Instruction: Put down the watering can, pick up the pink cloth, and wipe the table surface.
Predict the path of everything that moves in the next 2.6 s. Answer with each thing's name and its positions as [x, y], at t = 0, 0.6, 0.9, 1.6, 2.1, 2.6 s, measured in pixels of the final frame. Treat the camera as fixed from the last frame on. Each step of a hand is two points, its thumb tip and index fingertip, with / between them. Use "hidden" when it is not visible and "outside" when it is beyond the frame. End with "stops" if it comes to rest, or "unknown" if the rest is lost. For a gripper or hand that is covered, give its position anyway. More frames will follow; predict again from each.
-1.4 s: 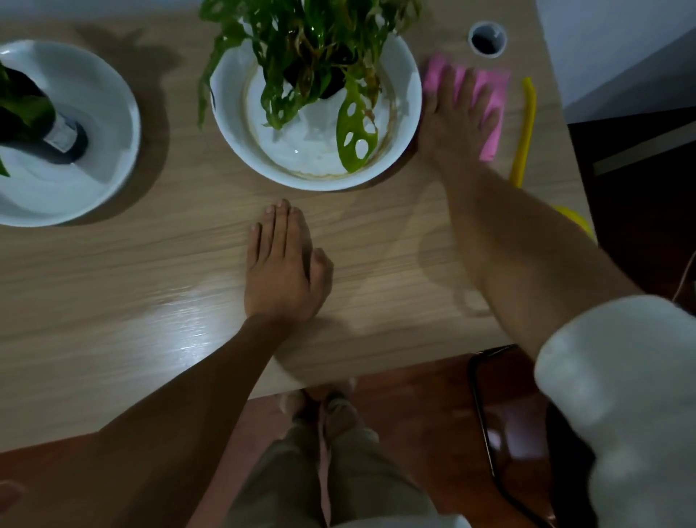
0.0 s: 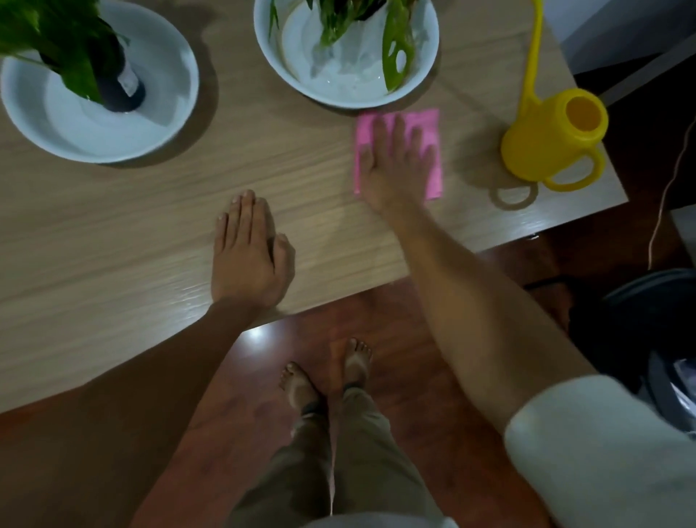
pink cloth: [398, 155] [310, 180] [298, 259] [197, 333] [264, 271] [366, 212]
left hand: [275, 237]/[254, 201] [201, 269]/[175, 231] [152, 291]/[119, 259] [66, 291]/[75, 275] [206, 242]/[194, 265] [312, 190]/[314, 194]
right hand: [369, 138]/[384, 112] [268, 189]/[278, 148] [280, 276]/[259, 250] [164, 353]/[143, 342] [255, 186]/[239, 243] [399, 188]/[384, 191]

